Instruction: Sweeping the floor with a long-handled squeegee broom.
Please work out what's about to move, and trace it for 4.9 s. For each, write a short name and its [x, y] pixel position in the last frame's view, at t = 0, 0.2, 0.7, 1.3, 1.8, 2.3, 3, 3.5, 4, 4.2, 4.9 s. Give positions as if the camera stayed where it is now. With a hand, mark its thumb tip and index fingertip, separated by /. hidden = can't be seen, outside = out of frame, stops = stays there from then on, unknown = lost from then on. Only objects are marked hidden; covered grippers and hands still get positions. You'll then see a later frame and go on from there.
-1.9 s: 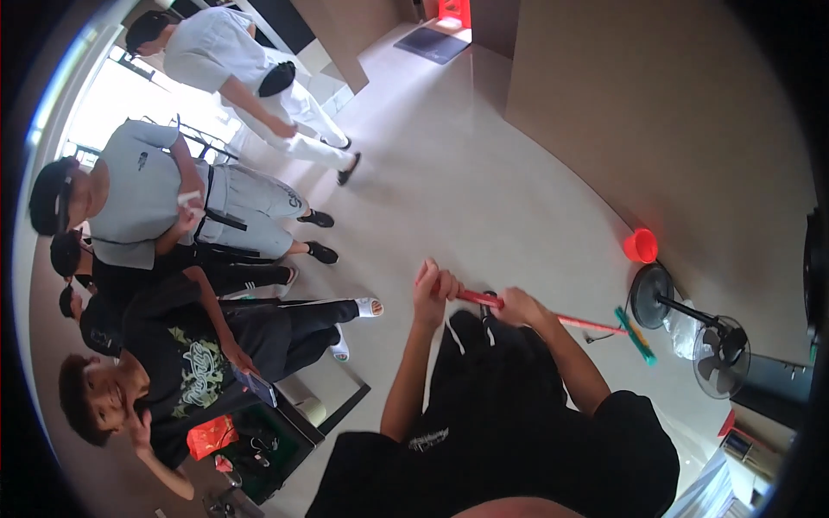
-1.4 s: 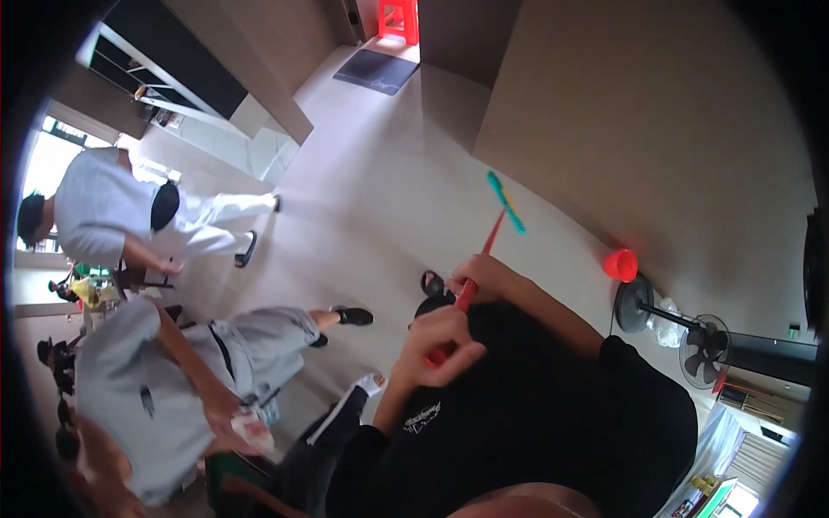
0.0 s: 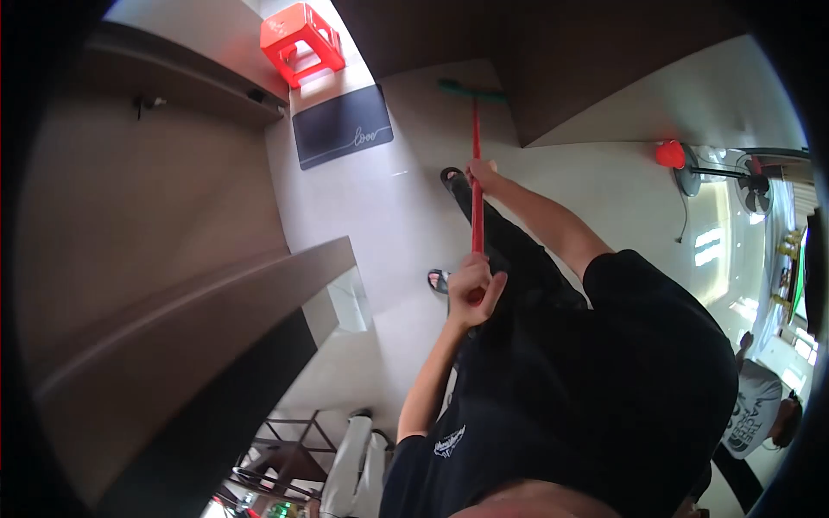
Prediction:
red-handled broom with green head: [477, 162] [482, 93] [450, 92] [457, 180] [408, 104] [443, 189] [398, 229] [274, 192] [333, 239] [365, 252] [323, 204]
left hand: [506, 276]/[487, 292] [489, 142]/[489, 156] [438, 110]/[449, 133] [454, 262]/[461, 277] [404, 105]/[420, 128] [452, 229]/[468, 251] [406, 312]/[423, 322] [257, 229]/[278, 235] [344, 290]/[363, 282] [383, 313]/[406, 308] [357, 188]/[353, 197]
right hand: [467, 168]/[469, 169] [476, 109]/[478, 109] [444, 108]/[447, 113] [448, 188]/[450, 190] [413, 112]/[418, 117] [444, 179]/[452, 182] [399, 207]/[408, 206] [293, 182]/[300, 179] [348, 229]/[352, 225] [371, 243]/[379, 241] [352, 207]/[339, 194]

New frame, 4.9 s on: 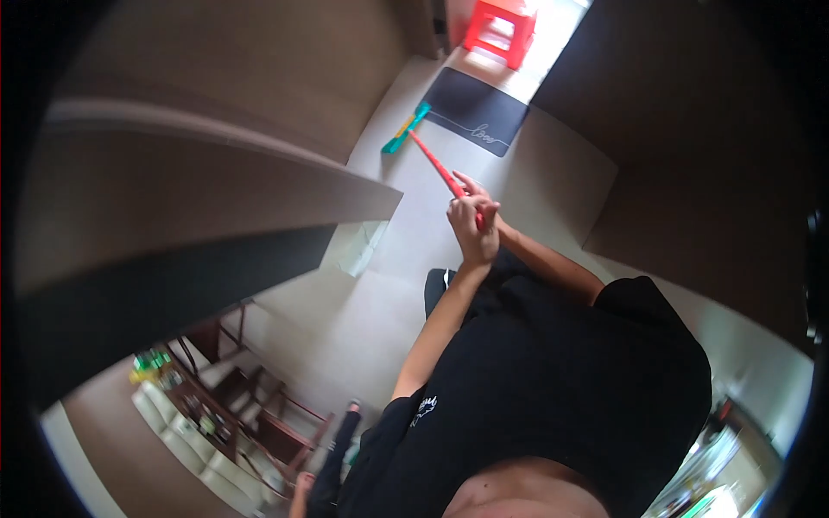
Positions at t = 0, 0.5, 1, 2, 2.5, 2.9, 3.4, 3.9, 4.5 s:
red-handled broom with green head: [447, 179] [423, 139] [435, 194] [427, 196] [432, 190] [416, 177] [426, 189] [516, 247] [596, 224]
left hand: [501, 204]/[488, 205] [434, 144]/[426, 150] [438, 195]/[436, 204] [435, 195]/[438, 204] [441, 186]/[444, 190] [422, 171]/[422, 175] [430, 184]/[428, 188] [506, 237]/[504, 241] [585, 221]/[581, 226]
right hand: [457, 196]/[453, 176] [440, 175]/[442, 182] [434, 228]/[431, 241] [436, 228]/[433, 231] [458, 209]/[453, 217] [437, 198]/[437, 211] [444, 209]/[442, 213] [558, 289]/[552, 299] [625, 257]/[615, 267]

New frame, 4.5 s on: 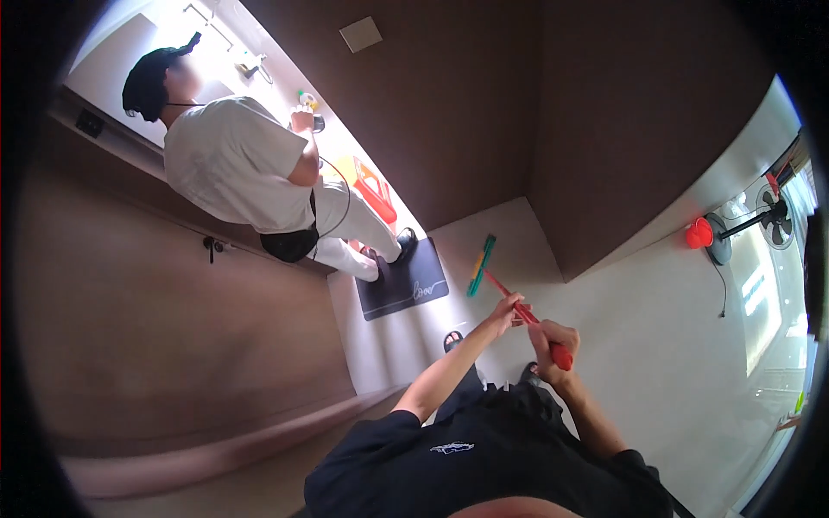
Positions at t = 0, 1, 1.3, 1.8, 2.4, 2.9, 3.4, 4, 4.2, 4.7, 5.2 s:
red-handled broom with green head: [516, 304] [489, 289] [468, 240] [489, 211] [507, 324] [505, 443] [401, 432] [335, 323] [325, 284] [281, 227] [278, 205]
left hand: [521, 295]/[524, 300] [456, 334]/[461, 336] [396, 372]/[400, 375] [405, 365]/[407, 366] [442, 373]/[443, 371] [467, 412]/[468, 400] [454, 408]/[458, 396] [376, 326]/[376, 327] [327, 274]/[328, 285] [287, 217]/[292, 228] [286, 195]/[287, 207]
right hand: [534, 328]/[537, 342] [537, 237]/[536, 265] [521, 132]/[518, 159] [538, 182]/[533, 198] [525, 336]/[521, 352] [534, 457]/[527, 473] outside [340, 257]/[338, 265] [248, 215]/[254, 202] [186, 142]/[186, 133] [245, 119]/[233, 109]

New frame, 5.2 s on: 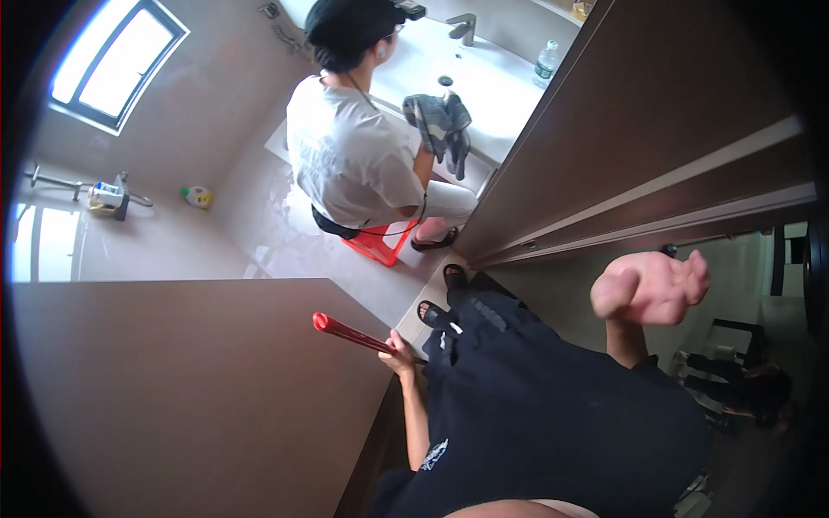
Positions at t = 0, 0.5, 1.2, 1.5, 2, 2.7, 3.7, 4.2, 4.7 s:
red-handled broom with green head: [391, 351] [381, 302] [357, 286] [350, 286] [344, 288] [354, 289] stops
left hand: [393, 330]/[405, 343] [389, 286]/[395, 297] [361, 267]/[368, 277] [357, 269]/[363, 279] [350, 270]/[358, 279] [361, 272]/[367, 282] stops
right hand: [632, 280]/[679, 279] [670, 257]/[709, 224] [672, 288]/[700, 245] [662, 315]/[697, 274] [671, 344]/[714, 305] [661, 330]/[679, 287] [663, 318]/[688, 277] [656, 317]/[679, 271] unknown

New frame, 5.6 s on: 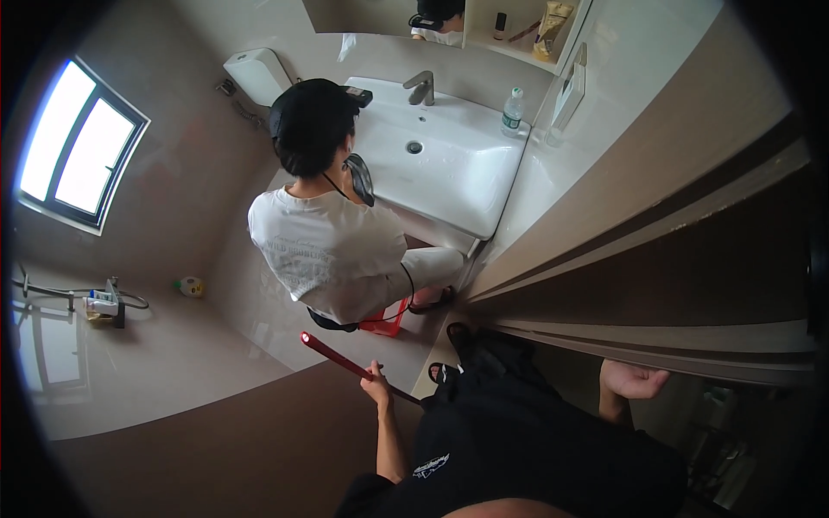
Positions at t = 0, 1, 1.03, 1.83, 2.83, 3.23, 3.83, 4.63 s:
red-handled broom with green head: [372, 378] [372, 377] [371, 376] [387, 396] [386, 412] [400, 422] [407, 419] [389, 382]
left hand: [374, 361]/[380, 366] [375, 360]/[381, 365] [375, 359]/[381, 365] [389, 380]/[393, 383] [389, 394]/[394, 398] [399, 407]/[404, 410] [409, 404]/[412, 407] [388, 368]/[391, 371]
right hand: [658, 383]/[675, 344] [665, 383]/[686, 346] [666, 383]/[688, 345] [674, 330]/[684, 293] [633, 293]/[647, 272] [585, 350]/[588, 325] [553, 391]/[552, 376] [606, 295]/[607, 274]

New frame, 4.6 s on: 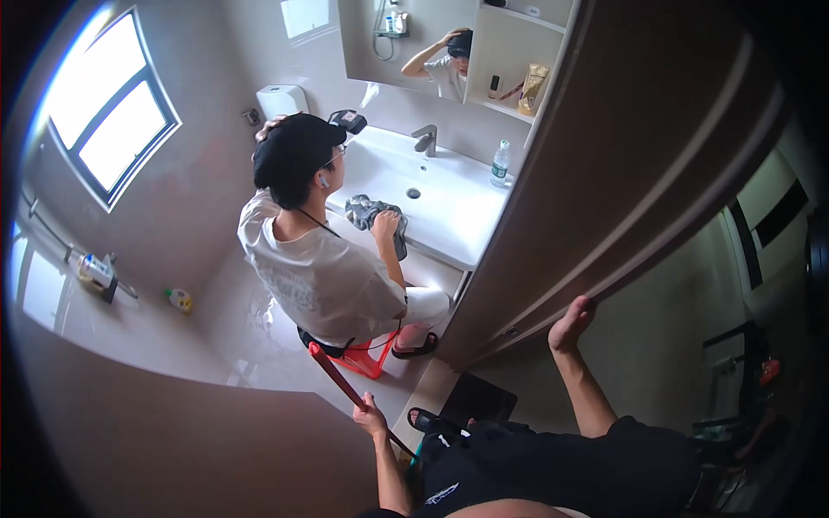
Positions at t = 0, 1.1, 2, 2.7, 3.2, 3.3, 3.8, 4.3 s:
red-handled broom with green head: [365, 409] [350, 398] [355, 397] [364, 435] [360, 419] [361, 416] [371, 431] [368, 436]
left hand: [366, 394]/[368, 399] [352, 384]/[356, 392] [357, 384]/[361, 391] [379, 411]/[380, 416] [361, 404]/[367, 410] [363, 403]/[369, 409] [370, 416]/[375, 422] [366, 420]/[372, 425]
right hand: [580, 299]/[581, 286] [597, 320]/[604, 295] [596, 326]/[605, 298] [595, 324]/[606, 299] [593, 317]/[598, 290] [593, 318]/[600, 291] [593, 307]/[597, 283] [588, 304]/[593, 279]

